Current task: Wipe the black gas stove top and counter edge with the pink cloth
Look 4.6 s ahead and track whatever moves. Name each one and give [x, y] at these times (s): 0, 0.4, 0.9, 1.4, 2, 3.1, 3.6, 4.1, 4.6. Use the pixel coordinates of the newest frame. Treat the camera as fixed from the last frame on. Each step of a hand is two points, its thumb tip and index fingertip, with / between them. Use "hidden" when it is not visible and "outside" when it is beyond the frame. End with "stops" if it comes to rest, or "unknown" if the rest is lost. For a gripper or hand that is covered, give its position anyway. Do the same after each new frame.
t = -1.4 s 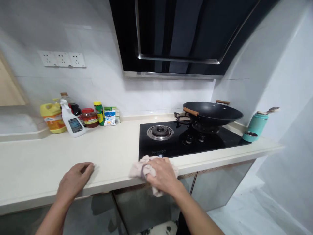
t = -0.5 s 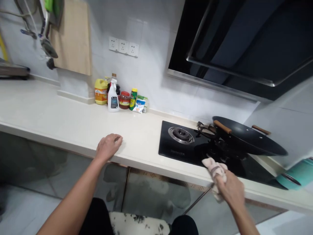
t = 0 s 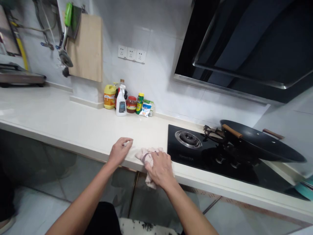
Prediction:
pink cloth: [152, 163] [151, 165] [187, 173] [159, 167] [70, 141] [164, 168] [125, 139] [137, 125] [162, 123]
left hand: [132, 142]/[133, 142] [154, 173]/[155, 156] [198, 190]/[197, 177] [158, 180]/[163, 165] [83, 136]/[73, 134] [170, 170]/[168, 162] [130, 137]/[130, 129] [145, 123]/[141, 120] [168, 124]/[165, 122]
right hand: [147, 162]/[149, 154] [177, 151]/[174, 149] [200, 162]/[199, 162] [199, 164]/[200, 162] [199, 164]/[199, 161] [198, 162]/[198, 159] [197, 168]/[196, 160] [207, 182]/[205, 164] unknown

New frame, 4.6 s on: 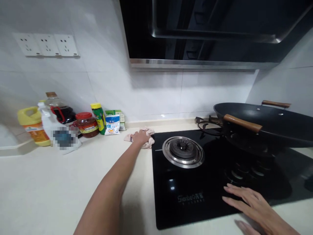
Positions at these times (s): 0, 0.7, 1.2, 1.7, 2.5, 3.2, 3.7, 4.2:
pink cloth: [142, 138] [140, 212] outside [80, 183] [140, 174] outside outside outside
left hand: [150, 136]/[147, 133] [152, 213]/[153, 185] outside/[88, 216] [96, 170]/[89, 165] [150, 167]/[146, 157] outside outside outside

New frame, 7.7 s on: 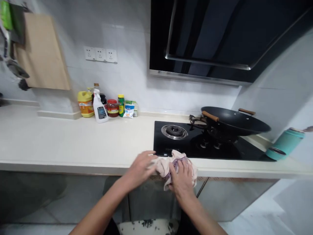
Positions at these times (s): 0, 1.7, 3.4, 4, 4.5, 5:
pink cloth: [174, 167] [251, 168] hidden [211, 136] [217, 152] [222, 149]
left hand: [154, 165]/[157, 158] [137, 148]/[135, 150] stops
right hand: [166, 177]/[168, 163] [246, 173]/[248, 163] unknown

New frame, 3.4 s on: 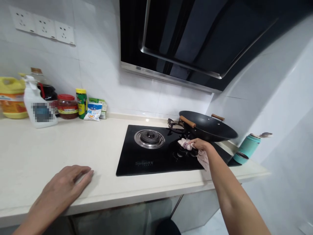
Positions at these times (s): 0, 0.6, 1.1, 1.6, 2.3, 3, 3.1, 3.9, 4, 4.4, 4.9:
pink cloth: hidden [188, 145] [194, 164] [199, 159] [204, 154] [189, 146] [185, 146] [177, 139] [176, 139] [163, 131] [170, 140]
left hand: [92, 173]/[90, 173] [88, 174]/[88, 173] [88, 173]/[89, 173] [87, 174]/[89, 173] [118, 163]/[120, 157] [135, 154]/[135, 148] [134, 154]/[135, 148] [134, 155]/[134, 150] stops

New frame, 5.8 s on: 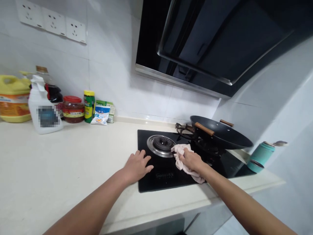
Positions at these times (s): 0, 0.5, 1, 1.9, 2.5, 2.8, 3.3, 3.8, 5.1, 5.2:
pink cloth: [186, 161] hidden hidden [171, 174] [189, 150] [197, 153] [197, 154] [202, 152] [210, 170] [211, 171]
left hand: [152, 165]/[150, 159] [153, 166]/[150, 162] [141, 144]/[141, 139] [146, 150]/[144, 153] [147, 154]/[145, 156] [147, 156]/[145, 157] stops

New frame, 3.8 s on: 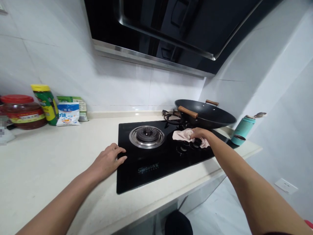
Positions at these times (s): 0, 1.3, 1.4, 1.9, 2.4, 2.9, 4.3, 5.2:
pink cloth: [189, 136] [196, 154] [196, 156] [165, 145] [161, 127] [138, 127] [161, 172] [204, 172]
left hand: [126, 156]/[126, 153] [125, 155]/[127, 152] [125, 156]/[127, 152] [125, 157]/[127, 153] [125, 159]/[127, 158] [122, 153]/[125, 153] [71, 215]/[78, 203] [63, 206]/[63, 201]
right hand: [190, 139]/[188, 134] [197, 162]/[189, 151] [198, 167]/[188, 156] [166, 145]/[165, 141] [158, 127]/[159, 125] [136, 130]/[132, 125] [152, 187]/[147, 174] [206, 174]/[200, 165]

